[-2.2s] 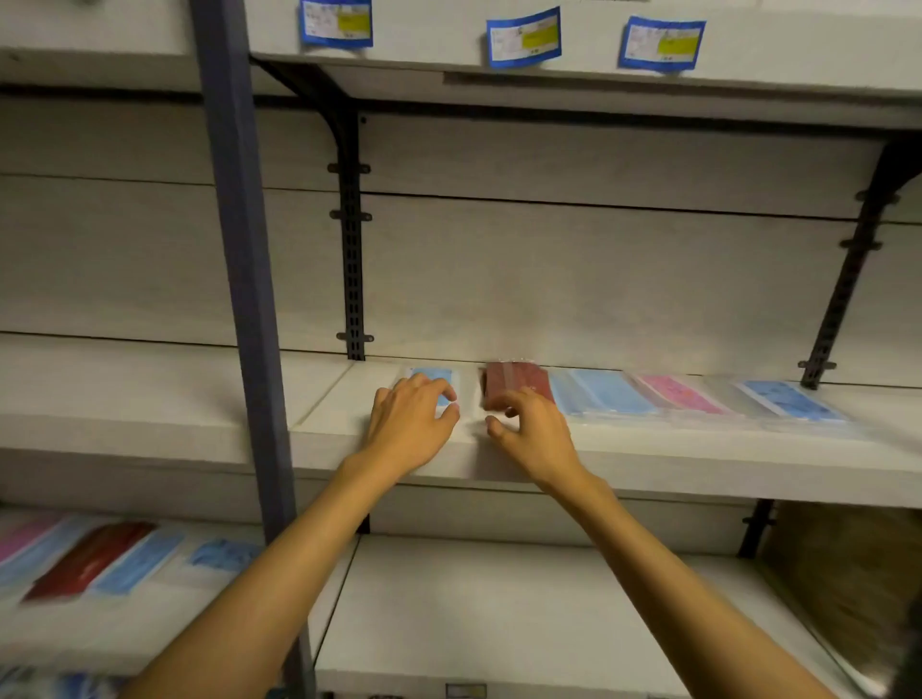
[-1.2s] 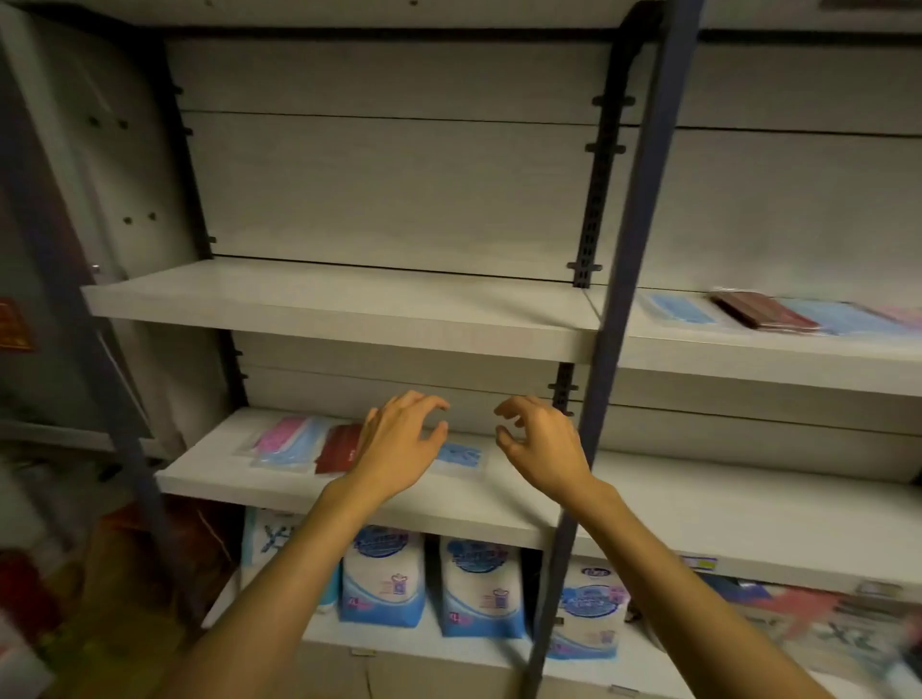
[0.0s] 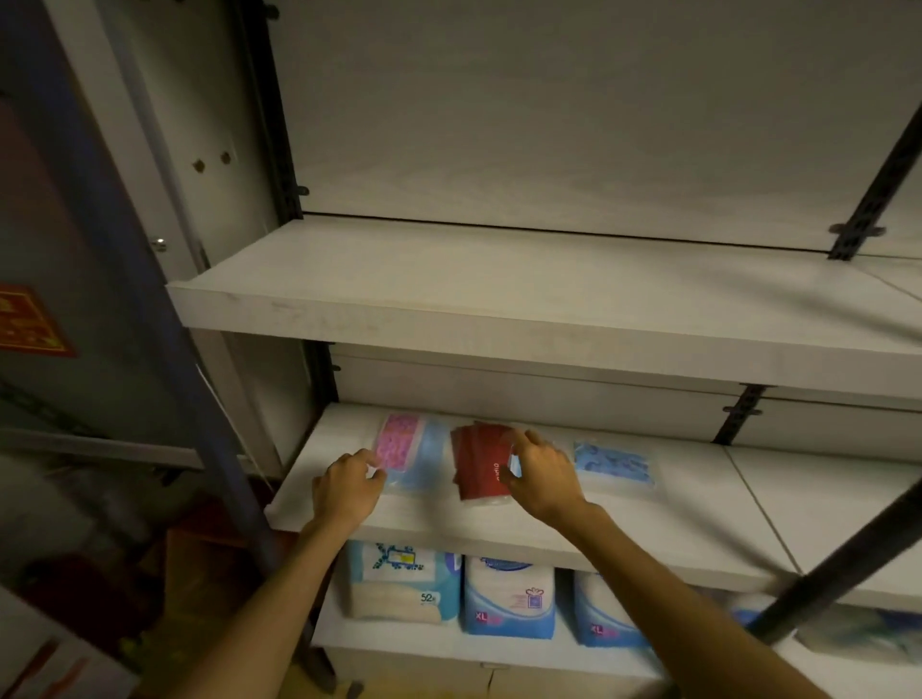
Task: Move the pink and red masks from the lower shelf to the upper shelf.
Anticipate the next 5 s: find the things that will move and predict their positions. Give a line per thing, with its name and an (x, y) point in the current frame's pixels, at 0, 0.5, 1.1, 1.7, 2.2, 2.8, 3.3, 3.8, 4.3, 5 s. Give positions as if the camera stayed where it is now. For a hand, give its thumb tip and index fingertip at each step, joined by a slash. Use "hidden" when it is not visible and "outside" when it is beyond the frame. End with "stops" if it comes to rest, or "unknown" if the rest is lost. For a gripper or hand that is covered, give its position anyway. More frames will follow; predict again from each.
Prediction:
pink patterned mask: (398, 440) (398, 440) (383, 446) (378, 448) (426, 452) (701, 585) outside outside outside outside
red mask: (490, 460) (490, 460) (487, 459) (493, 461) (554, 476) (897, 657) outside outside outside outside
left hand: (381, 469)/(378, 465) (385, 463)/(347, 468) (374, 473)/(355, 455) (367, 481)/(371, 459) (411, 494)/(417, 474) (675, 660)/(689, 618) outside outside outside outside
right hand: (501, 469)/(507, 440) (490, 482)/(498, 467) (479, 471)/(502, 478) (502, 480)/(507, 488) (563, 515)/(563, 504) outside outside outside outside outside

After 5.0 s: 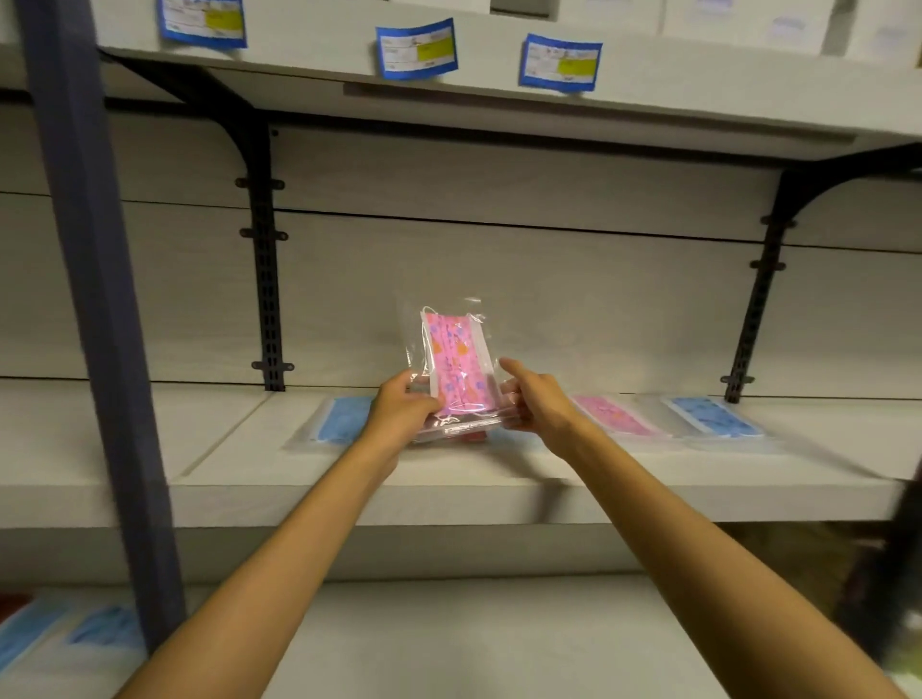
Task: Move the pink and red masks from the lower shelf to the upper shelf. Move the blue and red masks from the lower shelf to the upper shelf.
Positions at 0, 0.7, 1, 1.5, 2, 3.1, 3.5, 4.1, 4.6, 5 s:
pink patterned mask: (460, 363) (612, 393) (607, 409) stops
left hand: (441, 407)/(441, 386) (528, 401)/(517, 398) (532, 405)/(517, 405) (523, 423)/(514, 405) (404, 470)/(406, 442) outside outside outside outside outside
right hand: (497, 370)/(494, 395) (641, 415)/(646, 416) (640, 422)/(634, 415) (619, 407)/(615, 396) (489, 456)/(490, 439) outside outside outside outside outside

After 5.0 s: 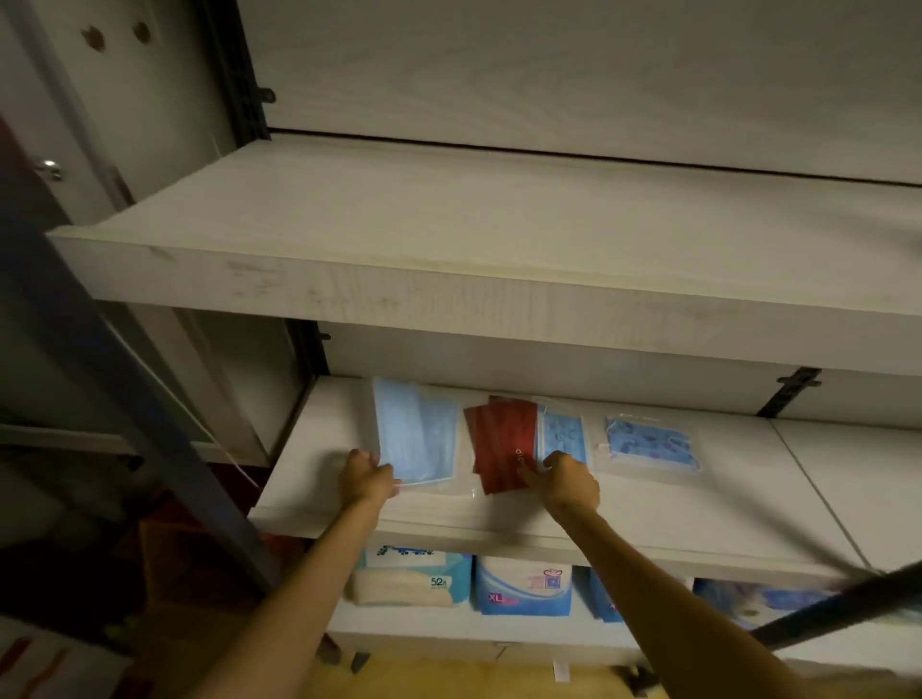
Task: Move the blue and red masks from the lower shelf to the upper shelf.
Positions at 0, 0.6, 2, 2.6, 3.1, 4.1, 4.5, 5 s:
plain light blue mask: (402, 431) (391, 440) outside outside outside outside outside outside
red mask: (509, 444) (512, 440) outside outside outside outside outside outside
left hand: (388, 472)/(382, 463) (384, 486)/(388, 454) outside outside outside outside outside outside
right hand: (516, 456)/(542, 478) (519, 482)/(529, 478) outside outside outside outside outside outside

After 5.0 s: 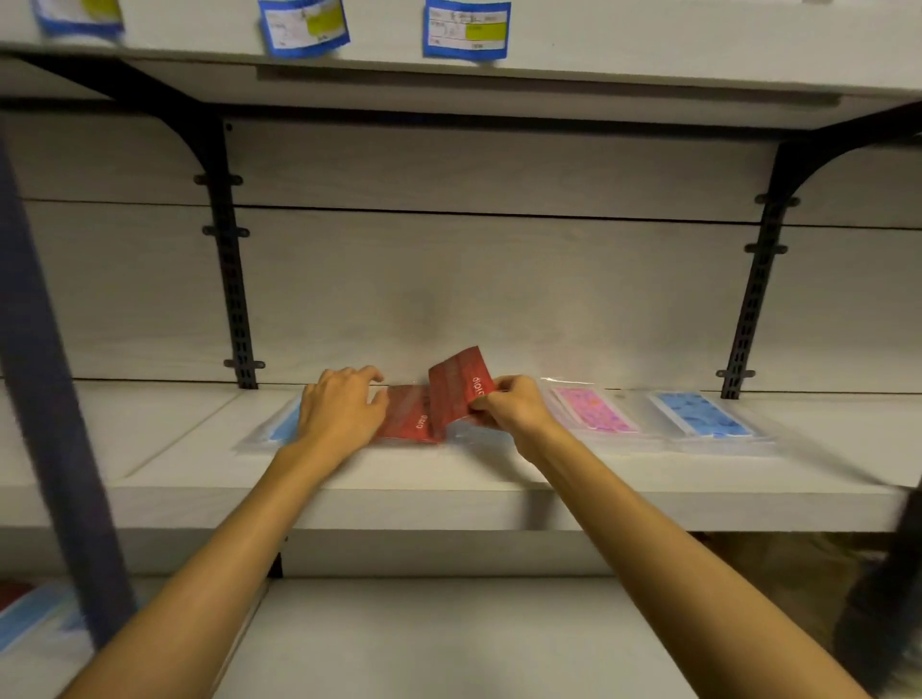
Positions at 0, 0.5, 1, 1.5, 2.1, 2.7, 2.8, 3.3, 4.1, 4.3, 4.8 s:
red mask: (461, 386) (403, 409) stops
left hand: (381, 387)/(381, 375) (330, 402)/(335, 379) (331, 430)/(339, 415) (194, 539)/(211, 510) outside outside outside outside outside outside outside
right hand: (478, 409)/(473, 402) (414, 422)/(426, 423) (403, 433)/(404, 428) (251, 535)/(245, 515) outside outside outside outside outside outside outside

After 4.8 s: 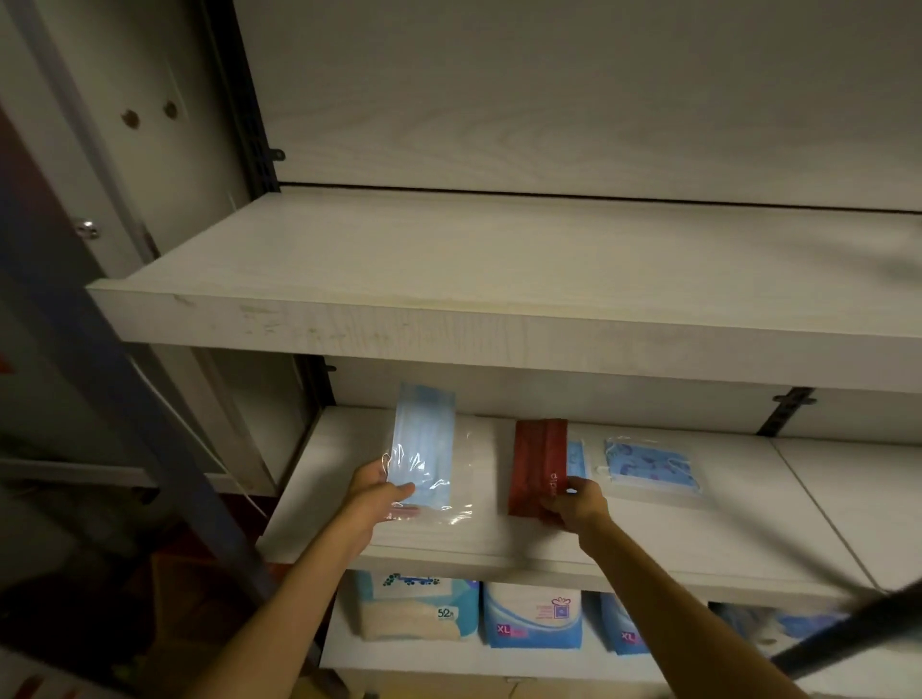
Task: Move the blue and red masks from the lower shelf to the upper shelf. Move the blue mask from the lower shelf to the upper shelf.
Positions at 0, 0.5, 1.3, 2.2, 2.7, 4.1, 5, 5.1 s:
plain light blue mask: (422, 445) (598, 522) outside outside outside outside outside outside
red mask: (539, 467) (717, 552) outside outside outside outside stops
left hand: (412, 492)/(412, 462) (594, 591)/(595, 559) outside outside outside outside outside outside
right hand: (538, 506)/(549, 491) (749, 630)/(741, 606) outside outside outside outside outside outside

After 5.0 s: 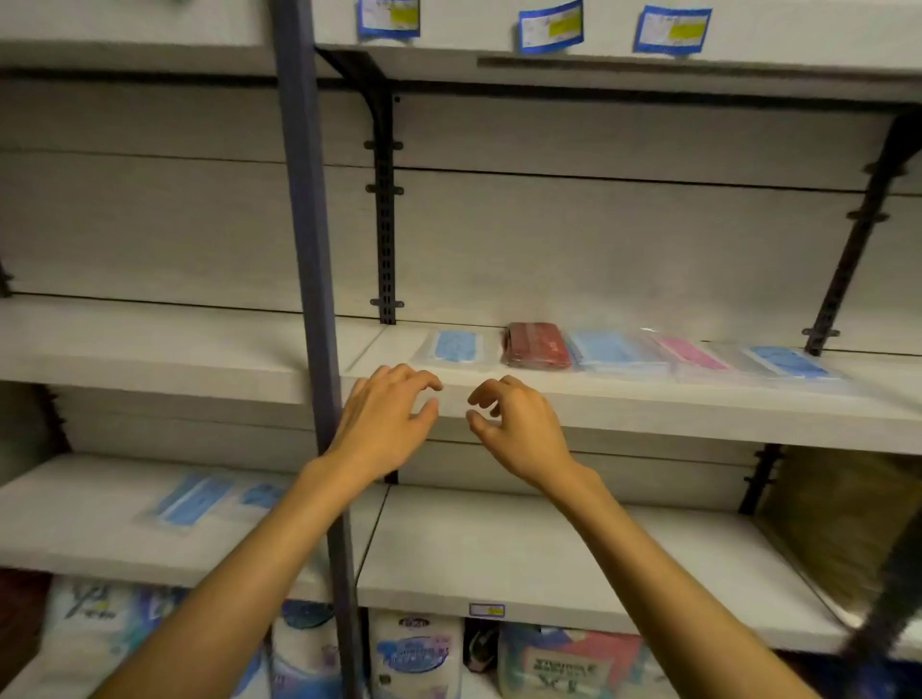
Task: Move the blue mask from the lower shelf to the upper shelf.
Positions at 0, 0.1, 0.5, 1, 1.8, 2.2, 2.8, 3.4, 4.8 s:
blue mask with white edges: (197, 500) (197, 500) (197, 500) (197, 500) (197, 500) (197, 500) (165, 499) (139, 493) (224, 579)
blue mask with purple print: (262, 496) (262, 496) (262, 496) (262, 496) (262, 496) (262, 496) (263, 498) (268, 515) (280, 635)
left hand: (436, 396)/(441, 382) (371, 416)/(381, 403) (162, 482)/(182, 465) (88, 500)/(106, 486) (156, 515)/(140, 513) (179, 523)/(158, 507) (151, 522)/(132, 510) (113, 510)/(119, 498) (163, 627)/(182, 604)
right hand: (470, 410)/(470, 400) (422, 430)/(425, 419) (238, 489)/(249, 477) (195, 507)/(205, 497) (246, 521)/(253, 515) (266, 512)/(279, 496) (263, 512)/(290, 494) (259, 533)/(284, 526) (253, 687)/(279, 674)

